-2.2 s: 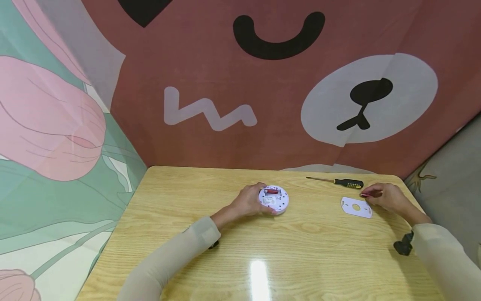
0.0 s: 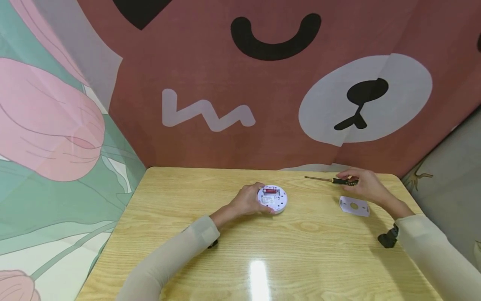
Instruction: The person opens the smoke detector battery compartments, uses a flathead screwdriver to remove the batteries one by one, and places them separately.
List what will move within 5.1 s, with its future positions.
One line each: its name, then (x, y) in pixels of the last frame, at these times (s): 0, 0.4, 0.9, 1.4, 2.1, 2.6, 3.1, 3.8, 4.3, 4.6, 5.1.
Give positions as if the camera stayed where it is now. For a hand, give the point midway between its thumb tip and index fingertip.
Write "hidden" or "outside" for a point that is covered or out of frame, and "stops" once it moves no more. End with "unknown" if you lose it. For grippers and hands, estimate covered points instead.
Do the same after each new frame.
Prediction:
right hand: (342, 182) (331, 183) (321, 184) (308, 185) (292, 187) (283, 188) (278, 190) (270, 191) stops

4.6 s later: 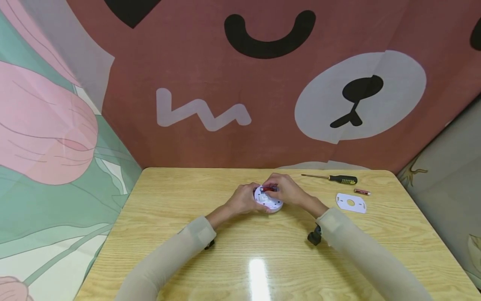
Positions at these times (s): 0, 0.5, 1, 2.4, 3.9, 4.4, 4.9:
red battery: (269, 189) (269, 188) (270, 188) (275, 190) (300, 182) (310, 180) (321, 180)
right hand: (265, 191) (264, 191) (264, 191) (271, 192) (298, 184) (308, 181) (319, 182)

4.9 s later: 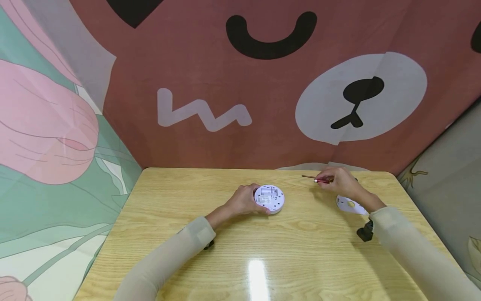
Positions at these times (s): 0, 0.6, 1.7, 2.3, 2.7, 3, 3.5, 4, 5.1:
red battery: (322, 181) (332, 183) (335, 189) stops
right hand: (319, 183) (330, 184) (334, 190) (337, 189) (339, 191) (341, 195) (343, 202) (345, 205) (345, 206)

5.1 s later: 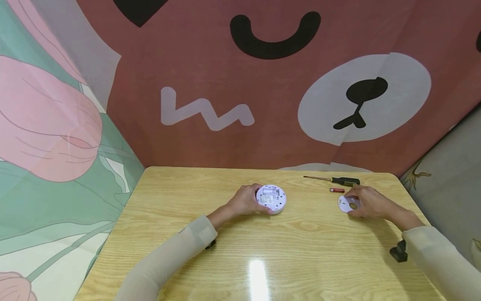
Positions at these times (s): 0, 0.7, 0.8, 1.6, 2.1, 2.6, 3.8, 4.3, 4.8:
white mounting plate: (351, 204) (344, 202) (342, 201) (322, 193) (308, 189) (294, 187) (274, 192) (271, 195) (270, 195)
right hand: (347, 206) (342, 203) (341, 202) (322, 194) (309, 190) (297, 189) (277, 193) (274, 197) (271, 196)

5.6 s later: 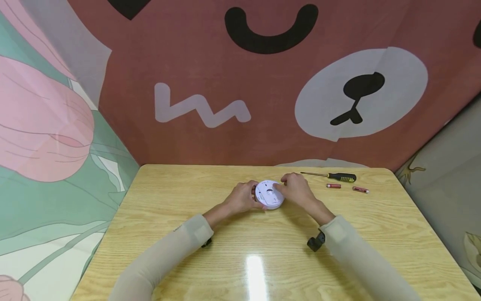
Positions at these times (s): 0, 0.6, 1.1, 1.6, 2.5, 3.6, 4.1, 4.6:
left hand: (266, 199) (264, 189) (264, 186) (265, 187) (265, 185) (265, 183) (266, 182) (270, 182)

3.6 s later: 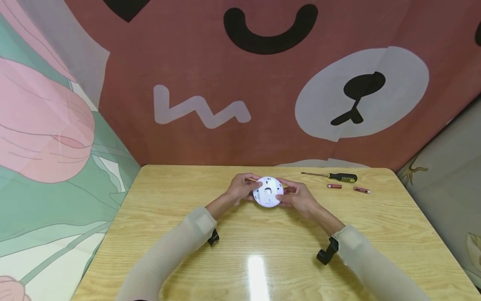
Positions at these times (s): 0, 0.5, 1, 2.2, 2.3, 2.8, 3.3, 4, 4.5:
left hand: (265, 184) (267, 183) (271, 182) (271, 182) (272, 182) (273, 188) (270, 194) (267, 200) (266, 200)
right hand: (279, 189) (279, 185) (282, 179) (280, 182) (280, 182) (280, 187) (275, 194) (270, 199) (269, 199)

